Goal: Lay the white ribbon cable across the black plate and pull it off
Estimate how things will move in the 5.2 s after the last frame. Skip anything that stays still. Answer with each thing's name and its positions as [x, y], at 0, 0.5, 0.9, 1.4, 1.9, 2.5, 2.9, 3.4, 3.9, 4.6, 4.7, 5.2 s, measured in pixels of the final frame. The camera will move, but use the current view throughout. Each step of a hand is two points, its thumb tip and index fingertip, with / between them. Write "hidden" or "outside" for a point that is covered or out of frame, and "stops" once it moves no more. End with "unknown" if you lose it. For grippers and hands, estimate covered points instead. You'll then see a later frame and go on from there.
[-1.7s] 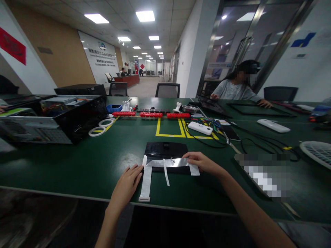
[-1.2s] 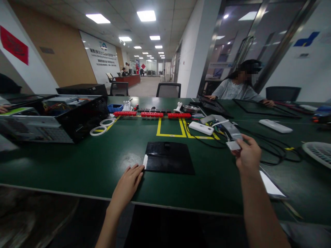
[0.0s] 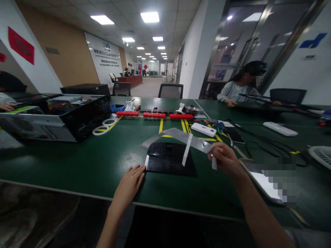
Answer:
white flat ribbon cable: [189, 140] [168, 164] [167, 164] [168, 164] [167, 164] [167, 165] [168, 164] [168, 164] [219, 122] [244, 118] [225, 115] [172, 167]
left hand: [143, 174]/[148, 168] [143, 174]/[147, 167] [147, 173]/[151, 165] [175, 184]/[173, 167] [174, 183]/[172, 167] [148, 165]/[151, 159] [140, 173]/[144, 165] stops
right hand: [212, 150]/[210, 147] [191, 165]/[188, 164] [190, 165]/[187, 164] [190, 165]/[187, 164] [190, 165]/[187, 165] [190, 165]/[187, 165] [190, 166]/[187, 165] [190, 164]/[186, 163] [234, 140]/[237, 136] [247, 139]/[255, 135] [237, 140]/[243, 135] [196, 163]/[192, 161]

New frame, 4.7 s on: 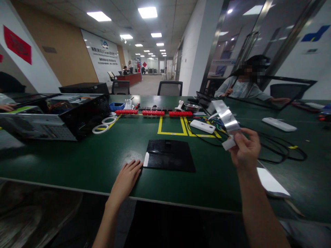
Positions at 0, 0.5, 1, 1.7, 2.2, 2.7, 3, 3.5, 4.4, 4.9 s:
white flat ribbon cable: [222, 110] [171, 163] [167, 160] [167, 160] [167, 160] [166, 159] [166, 159] [166, 159] [269, 129] [215, 116]
left hand: [141, 170]/[144, 163] [140, 170]/[144, 163] [138, 167]/[142, 161] [169, 175]/[171, 165] [170, 175]/[171, 165] [158, 165]/[161, 156] [137, 166]/[140, 160] [139, 169]/[141, 163] stops
right hand: [234, 135]/[240, 130] [194, 158]/[191, 157] [188, 161]/[186, 160] [188, 161]/[186, 160] [187, 159]/[186, 159] [188, 159]/[186, 160] [188, 160]/[186, 160] [188, 157]/[185, 157] [272, 144]/[283, 140] [228, 134]/[231, 131]

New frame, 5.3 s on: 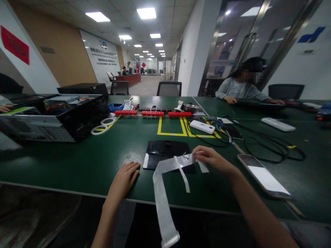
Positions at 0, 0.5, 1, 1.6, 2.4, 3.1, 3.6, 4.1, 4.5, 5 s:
white flat ribbon cable: [177, 162] [166, 162] [166, 162] [166, 162] [167, 161] [167, 161] [175, 141] [258, 129] [225, 115] [172, 160]
left hand: [138, 171]/[141, 165] [138, 170]/[141, 164] [165, 177]/[169, 167] [167, 175]/[171, 169] [154, 167]/[158, 161] [140, 170]/[144, 164] stops
right hand: [196, 156]/[194, 155] [187, 161]/[186, 161] [188, 161]/[186, 161] [188, 161]/[187, 162] [188, 161]/[186, 161] [188, 161]/[186, 162] [199, 147]/[198, 145] [262, 144]/[269, 141] [237, 134]/[242, 132] [196, 157]/[194, 155]

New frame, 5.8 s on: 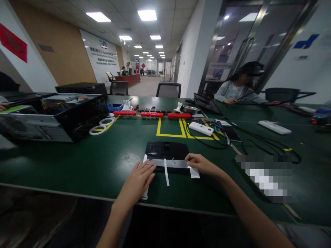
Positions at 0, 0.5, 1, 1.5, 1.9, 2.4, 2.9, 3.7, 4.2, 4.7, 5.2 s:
white flat ribbon cable: [165, 163] [165, 163] [165, 164] [165, 163] [165, 163] [166, 163] [216, 121] [224, 118] [181, 157] [166, 163] [164, 163]
left hand: [153, 175]/[157, 165] [168, 179]/[170, 169] [168, 174]/[170, 169] [157, 170]/[161, 163] [141, 171]/[144, 165] [140, 171]/[144, 164] [140, 171]/[144, 165] [140, 171]/[144, 165] [136, 168]/[139, 162] [139, 168]/[143, 163] [165, 180]/[169, 168]
right hand: [186, 163]/[186, 163] [186, 163]/[186, 163] [186, 163]/[185, 163] [187, 163]/[186, 163] [186, 163]/[186, 163] [187, 161]/[185, 161] [227, 137]/[231, 137] [233, 136]/[239, 134] [205, 155]/[203, 153] [188, 163]/[186, 162] [186, 164]/[185, 163]

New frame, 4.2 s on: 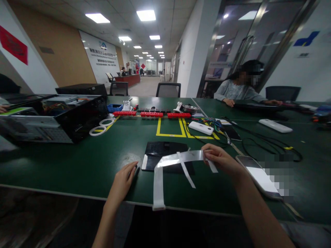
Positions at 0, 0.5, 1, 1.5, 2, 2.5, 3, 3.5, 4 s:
white flat ribbon cable: [180, 157] [165, 162] [164, 163] [164, 163] [164, 164] [164, 163] [164, 163] [169, 146] [241, 123]
left hand: [136, 168]/[139, 163] [139, 168]/[143, 163] [165, 180]/[169, 168] [165, 179]/[169, 170] [165, 179]/[168, 169] [163, 178]/[167, 165] [139, 169]/[143, 163] [138, 170]/[143, 165] unknown
right hand: [204, 154]/[203, 152] [187, 162]/[186, 162] [185, 163]/[185, 162] [185, 163]/[184, 162] [185, 164]/[185, 163] [186, 164]/[185, 163] [186, 164]/[185, 162] [193, 151]/[192, 150] [250, 140]/[257, 140]

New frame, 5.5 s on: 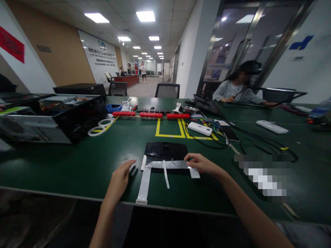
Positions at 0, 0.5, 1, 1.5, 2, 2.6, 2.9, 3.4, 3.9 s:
white flat ribbon cable: [164, 165] [164, 164] [164, 164] [164, 164] [164, 164] [164, 165] [165, 158] [216, 123] [225, 123]
left hand: [130, 167]/[136, 161] [160, 180]/[165, 169] [166, 181]/[169, 170] [166, 179]/[169, 171] [164, 181]/[168, 167] [133, 173]/[143, 165] [132, 173]/[142, 165] stops
right hand: [186, 164]/[185, 163] [185, 165]/[185, 163] [185, 164]/[185, 163] [185, 165]/[185, 164] [186, 165]/[185, 164] [185, 164]/[185, 163] [188, 158]/[187, 157] [226, 138]/[229, 138] [234, 140]/[238, 140]

